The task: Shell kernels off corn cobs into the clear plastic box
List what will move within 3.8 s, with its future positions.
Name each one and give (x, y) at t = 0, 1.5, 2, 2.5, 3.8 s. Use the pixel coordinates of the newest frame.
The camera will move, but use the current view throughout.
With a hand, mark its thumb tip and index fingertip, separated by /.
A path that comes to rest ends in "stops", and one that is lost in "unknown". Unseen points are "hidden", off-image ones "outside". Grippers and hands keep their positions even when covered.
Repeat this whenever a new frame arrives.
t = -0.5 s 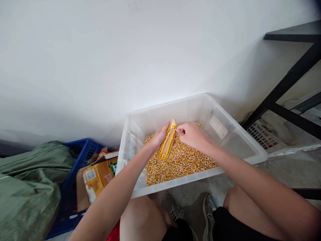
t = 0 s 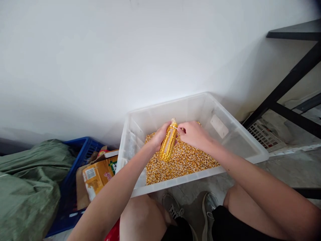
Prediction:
yellow corn cob: (169, 141) hidden hidden (167, 142) (176, 129)
small metal tool: (179, 129) (182, 128) (182, 127) (181, 127) (193, 115)
right hand: (181, 131)/(183, 137) (182, 127)/(184, 134) (182, 127)/(184, 134) (182, 127)/(184, 134) (186, 116)/(187, 119)

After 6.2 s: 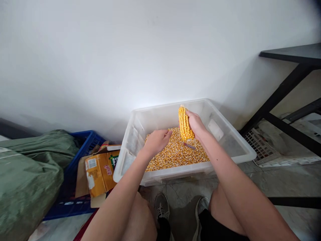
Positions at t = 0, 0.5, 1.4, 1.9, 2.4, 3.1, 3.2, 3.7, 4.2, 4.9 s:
yellow corn cob: (185, 124) (182, 124) (179, 127) (174, 124) (174, 125) (173, 123) (173, 123) (171, 124) (170, 125) (172, 120)
left hand: (173, 132)/(167, 142) (173, 127)/(174, 136) (173, 126)/(173, 137) (186, 133)/(181, 129) (183, 134)/(180, 130) (185, 134)/(179, 127) (183, 132)/(176, 124) (181, 130)/(174, 124) (180, 131)/(177, 125) (179, 137)/(175, 126)
right hand: (186, 109)/(180, 115) (185, 108)/(178, 116) (178, 115)/(178, 119) (176, 115)/(177, 110) (175, 120)/(175, 111) (175, 113)/(173, 110) (171, 118)/(173, 110) (172, 121)/(173, 112) (171, 125)/(170, 114) (175, 119)/(170, 117)

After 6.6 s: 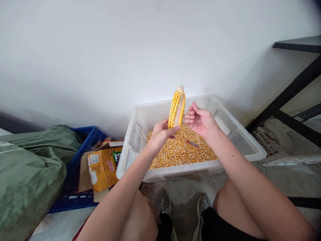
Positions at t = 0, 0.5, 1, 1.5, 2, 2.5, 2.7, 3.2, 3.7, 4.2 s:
yellow corn cob: (177, 109) (178, 110) (176, 114) (179, 120) (179, 122) (177, 121) (179, 122) (180, 125) stops
left hand: (181, 127)/(179, 123) (182, 126)/(182, 123) (182, 123)/(175, 129) (185, 127)/(176, 133) (183, 128)/(177, 138) (183, 127)/(173, 131) (182, 123)/(175, 130) (180, 123)/(176, 133) (174, 123)/(177, 126) (182, 125)/(181, 132)
right hand: (191, 101)/(191, 110) (184, 105)/(179, 109) (178, 109)/(176, 113) (178, 112)/(177, 117) (177, 117)/(177, 120) (175, 115)/(178, 117) (177, 114)/(180, 117) (177, 114)/(179, 120) (179, 114)/(180, 118) (179, 113)/(182, 117)

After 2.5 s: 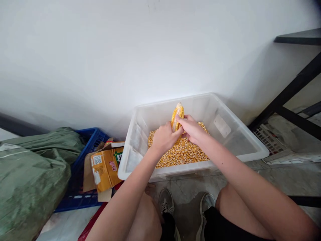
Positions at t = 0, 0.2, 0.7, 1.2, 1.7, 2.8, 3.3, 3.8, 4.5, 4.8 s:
yellow corn cob: (178, 120) (179, 122) (180, 125) (181, 126) (182, 125) (176, 128) (180, 130) (182, 129) (181, 128) (183, 120)
left hand: (183, 126)/(173, 130) (182, 123)/(175, 130) (180, 122)/(176, 133) (174, 122)/(177, 126) (182, 125)/(181, 132) (172, 119)/(173, 130) (175, 119)/(174, 134) (175, 119)/(177, 131) (173, 118)/(176, 128) (192, 137)/(185, 124)
right hand: (175, 115)/(178, 117) (176, 114)/(180, 117) (177, 114)/(179, 119) (179, 114)/(181, 118) (179, 113)/(182, 117) (176, 115)/(176, 118) (175, 118)/(176, 115) (176, 118)/(175, 112) (177, 111)/(176, 111) (180, 107)/(184, 109)

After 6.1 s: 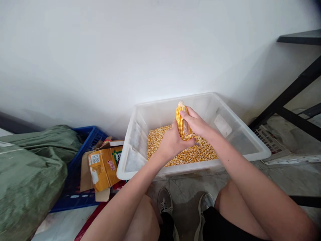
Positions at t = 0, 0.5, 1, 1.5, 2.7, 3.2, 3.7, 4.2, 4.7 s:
left hand: (194, 139)/(184, 127) (193, 138)/(184, 127) (193, 138)/(180, 122) (193, 138)/(182, 127) (192, 138)/(181, 124) (191, 138)/(178, 118) (192, 140)/(178, 118) (191, 139)/(181, 124) (189, 139)/(176, 117)
right hand: (180, 111)/(179, 113) (177, 118)/(176, 112) (182, 107)/(180, 111) (181, 109)/(179, 114) (185, 107)/(182, 111) (186, 106)/(184, 109) (186, 110)/(185, 110) (181, 110)/(180, 109) (181, 108)/(180, 110)

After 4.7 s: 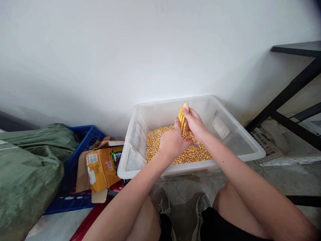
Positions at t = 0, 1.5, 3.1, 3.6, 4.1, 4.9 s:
left hand: (189, 139)/(177, 118) (188, 141)/(180, 126) (190, 142)/(185, 133) (187, 138)/(179, 129) (188, 139)/(176, 120) (186, 137)/(177, 124)
right hand: (183, 109)/(181, 111) (177, 118)/(177, 114) (183, 118)/(182, 112) (177, 119)/(181, 110) (180, 114)/(183, 108) (179, 117)/(181, 107)

